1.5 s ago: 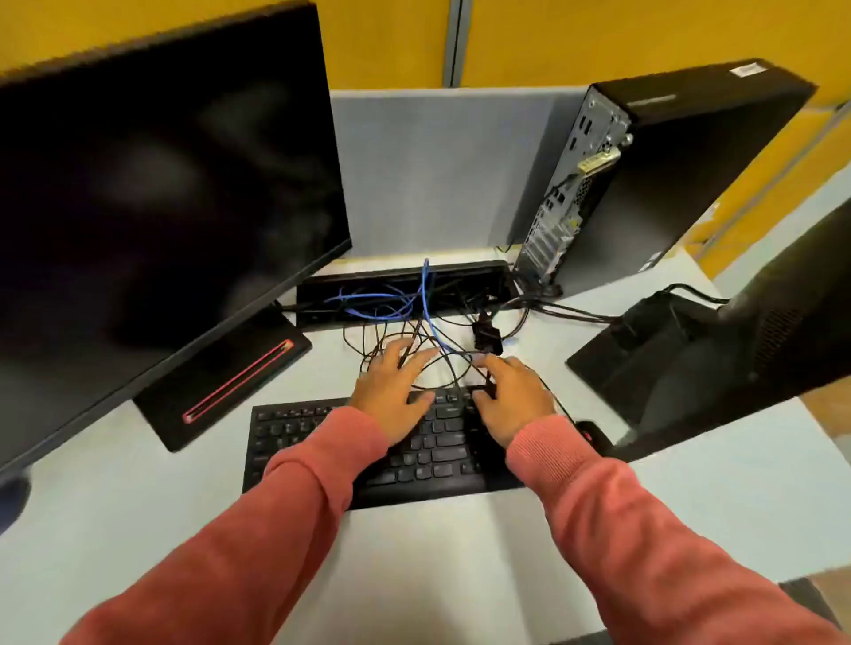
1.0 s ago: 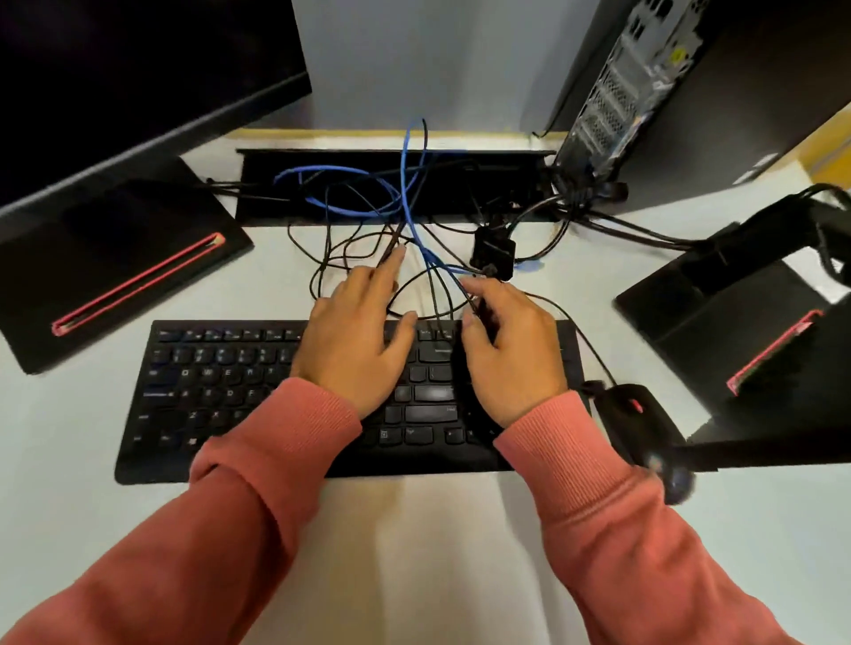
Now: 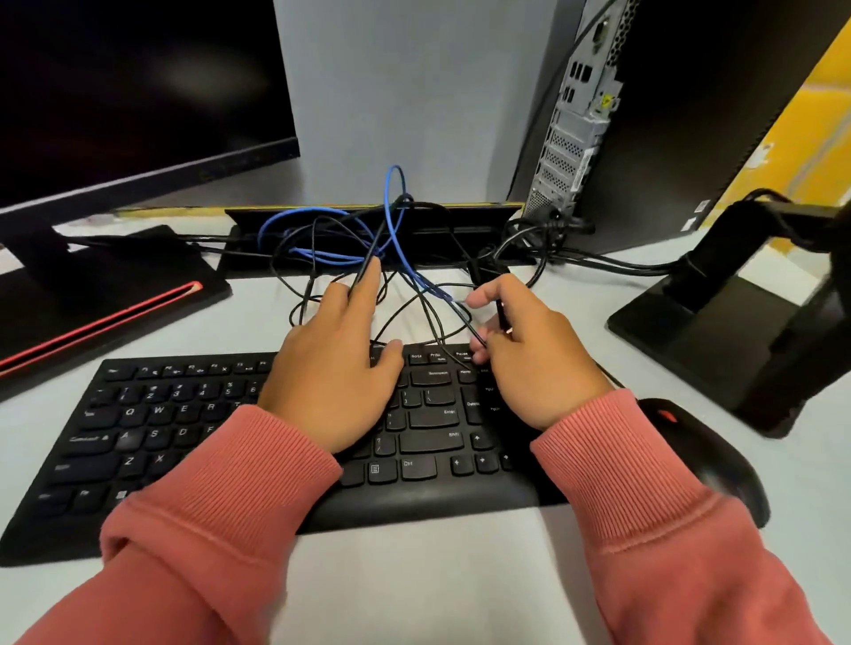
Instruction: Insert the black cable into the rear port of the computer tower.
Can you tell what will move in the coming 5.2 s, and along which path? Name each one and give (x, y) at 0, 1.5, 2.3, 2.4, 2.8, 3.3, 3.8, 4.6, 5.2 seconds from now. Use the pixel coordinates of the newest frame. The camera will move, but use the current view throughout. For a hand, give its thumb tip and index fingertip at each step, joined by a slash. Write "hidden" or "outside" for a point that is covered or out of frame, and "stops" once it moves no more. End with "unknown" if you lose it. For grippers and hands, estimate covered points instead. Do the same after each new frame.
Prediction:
thick black power cable: (525, 253) hidden (530, 208) (531, 209) (543, 207) (527, 210) (497, 201) (492, 203) (505, 216)
thick black DisplayPort cable: (368, 259) hidden (371, 274) (374, 301) (412, 348) (405, 347) stops
left hand: (395, 334)/(369, 249) (472, 252)/(479, 239) (387, 275)/(438, 247) (360, 277)/(433, 282) (521, 222)/(516, 198) (505, 215)/(527, 178) (478, 208)/(506, 175) (504, 96)/(520, 71) (494, 109)/(514, 120)
right hand: (490, 325)/(467, 307) (504, 267)/(496, 216) (483, 236)/(484, 211) (485, 246)/(477, 223) (504, 271)/(471, 264) (501, 263)/(468, 266) (497, 272)/(496, 258) (512, 281)/(512, 245) (494, 294)/(462, 279)

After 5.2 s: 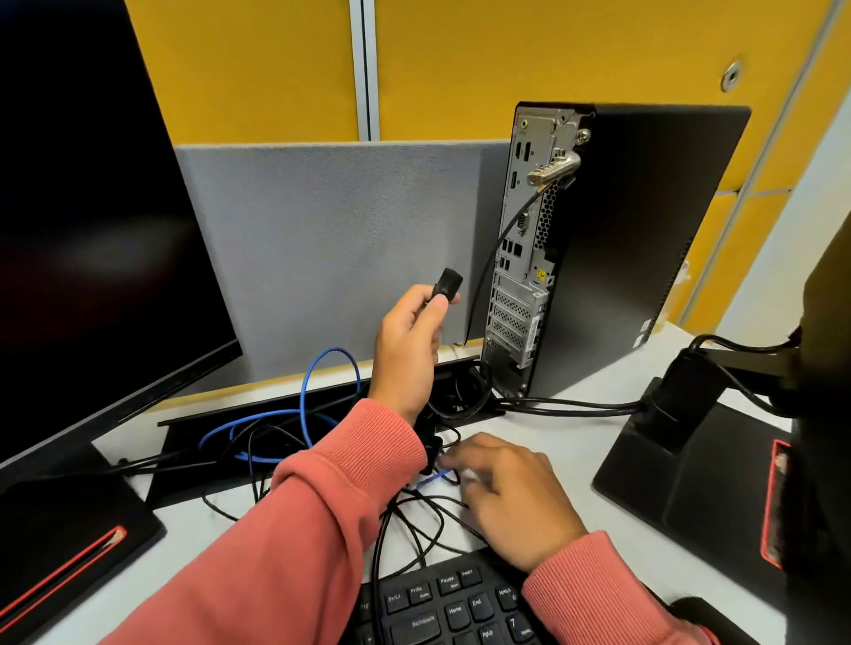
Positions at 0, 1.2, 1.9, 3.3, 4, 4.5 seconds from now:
thick black power cable: (468, 399) (487, 436) (481, 443) (491, 441) stops
left hand: (439, 297)/(459, 301) (463, 363)/(469, 344) (466, 375)/(481, 362) (486, 378)/(486, 374) (490, 376)/(490, 366) (494, 373)/(489, 367)
right hand: (470, 474)/(433, 458) (574, 226)/(563, 186) (586, 151)/(595, 127) (599, 127)/(599, 117) stops

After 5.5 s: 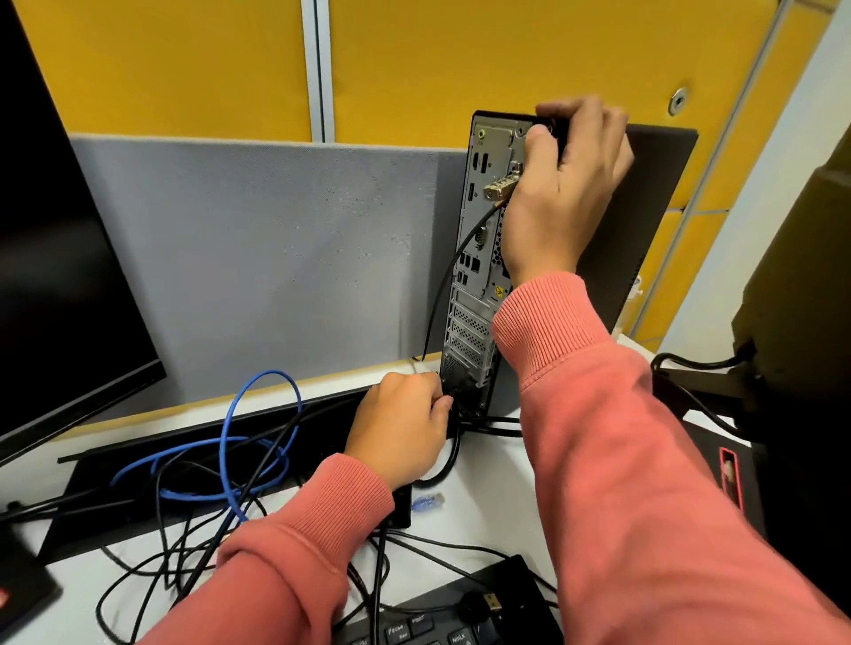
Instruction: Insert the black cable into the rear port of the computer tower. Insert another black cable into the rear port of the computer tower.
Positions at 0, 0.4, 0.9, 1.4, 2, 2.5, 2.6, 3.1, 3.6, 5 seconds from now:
thick black power cable: (452, 455) (458, 471) (460, 470) (457, 486) (423, 475) stops
black display adapter cable: (400, 507) (400, 507) (400, 507) (400, 507) (345, 501) (305, 472) (310, 466) (300, 414) (429, 389) (472, 331)
left hand: (446, 391)/(430, 412) (445, 399)/(434, 411) (442, 394)/(429, 411) (428, 421)/(440, 396) (351, 515)/(369, 491) (328, 489)/(326, 446) (316, 487)/(312, 432) (233, 384)/(288, 316) (403, 383)/(378, 419) (445, 346)/(463, 333)
right hand: (542, 135)/(538, 129) (539, 128)/(538, 124) (544, 139)/(536, 123) (540, 142)/(548, 109) (413, 507)/(409, 498) (413, 507)/(423, 528) (405, 514)/(406, 496) (408, 515)/(411, 540) (415, 514)/(415, 530) (510, 316)/(511, 306)

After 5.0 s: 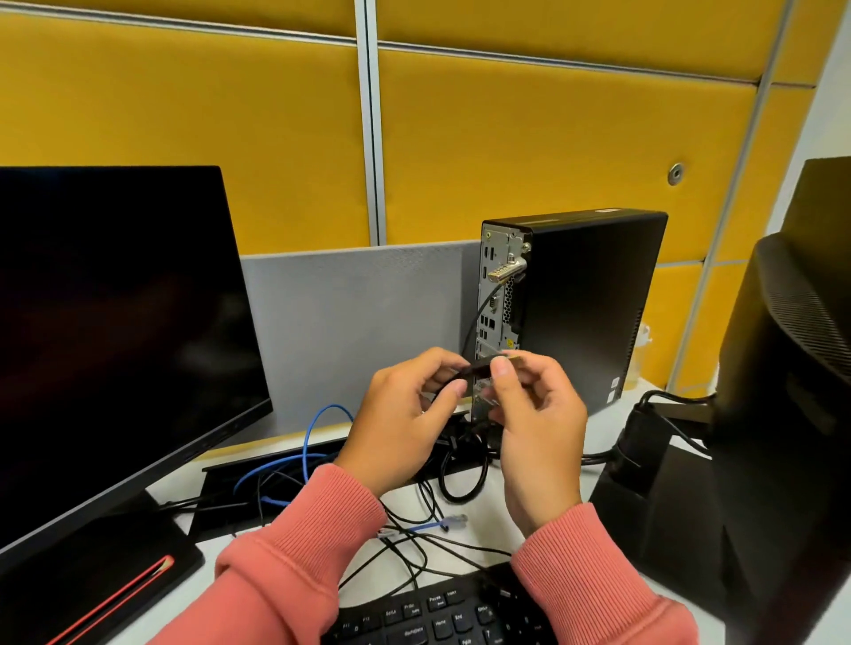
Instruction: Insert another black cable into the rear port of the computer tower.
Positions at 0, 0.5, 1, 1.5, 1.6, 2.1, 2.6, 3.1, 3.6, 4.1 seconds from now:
black display adapter cable: (476, 370) (489, 367) (431, 346) (423, 337) (418, 334) (446, 342) (438, 370) (436, 345) (429, 356) (431, 374)
left hand: (462, 382)/(473, 372) (460, 367)/(470, 331) (414, 361)/(427, 362) (428, 335)/(436, 338) (420, 332)/(428, 334) (447, 338)/(453, 338) (440, 315)/(454, 305) (429, 302)/(443, 296) (435, 301)/(450, 289) (446, 284)/(452, 277)
right hand: (502, 360)/(502, 353) (580, 353)/(583, 356) (484, 354)/(480, 354) (504, 359)/(499, 339) (526, 341)/(522, 321) (540, 227)/(519, 222) stops

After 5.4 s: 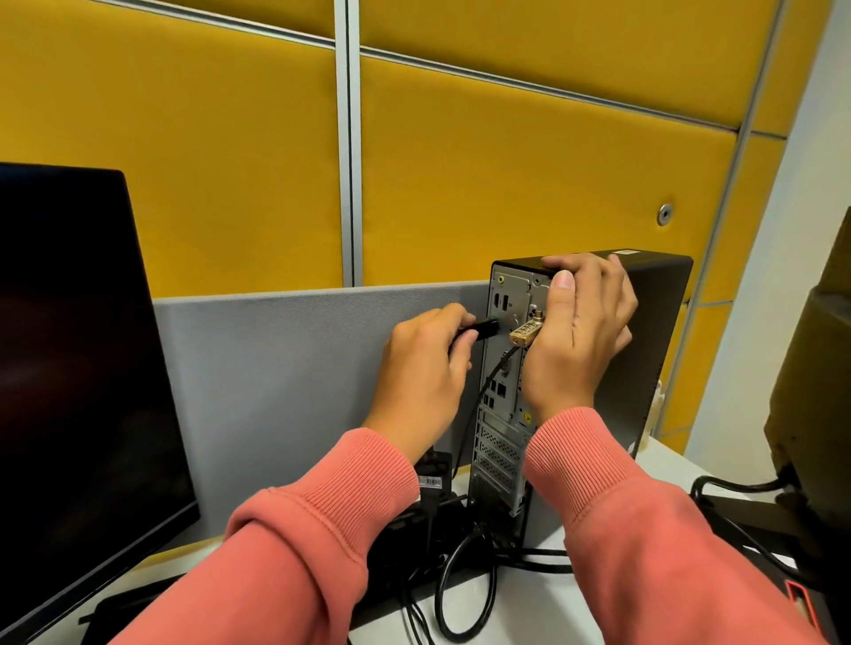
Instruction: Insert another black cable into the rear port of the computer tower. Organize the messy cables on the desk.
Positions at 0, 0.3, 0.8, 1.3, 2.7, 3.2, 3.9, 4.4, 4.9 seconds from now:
black display adapter cable: (433, 465) (428, 452) (428, 453) (425, 420) stops
thin black USB cable: outside outside outside outside outside outside (525, 635) (541, 635) outside
blue ethernet cable: (256, 544) (256, 544) (256, 544) (256, 544) outside outside outside outside outside
left hand: (469, 329)/(473, 323) (465, 335)/(461, 339) (460, 342)/(456, 350) (426, 456)/(435, 416) outside outside outside outside outside
right hand: (574, 277)/(545, 268) (572, 279)/(546, 269) (568, 278)/(542, 270) (563, 282)/(550, 264) outside outside (579, 636)/outside (599, 632)/outside outside

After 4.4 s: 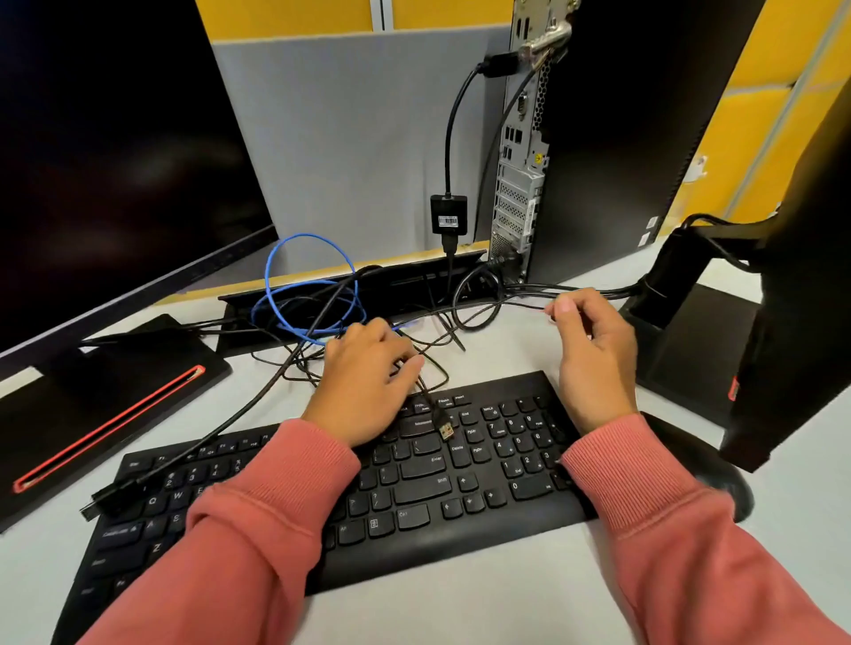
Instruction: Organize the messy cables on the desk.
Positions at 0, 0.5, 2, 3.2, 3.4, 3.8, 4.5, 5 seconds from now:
thin black USB cable: (521, 305) (456, 308) (395, 209) (399, 152) (403, 171) (392, 78) (384, 104) (379, 82)
left hand: (420, 353)/(420, 360) (446, 324)/(442, 334) (359, 222)/(331, 263) (408, 174)/(396, 228) (393, 182)/(373, 248) (282, 72)/(299, 147) (224, 136)/(230, 173) (374, 99)/(387, 114)
right hand: (564, 300)/(546, 313) (475, 327)/(463, 293) (508, 251)/(501, 160) (416, 176)/(380, 137) (427, 164)/(427, 215) (534, 153)/(522, 72) (581, 100)/(558, 105) (396, 75)/(370, 108)

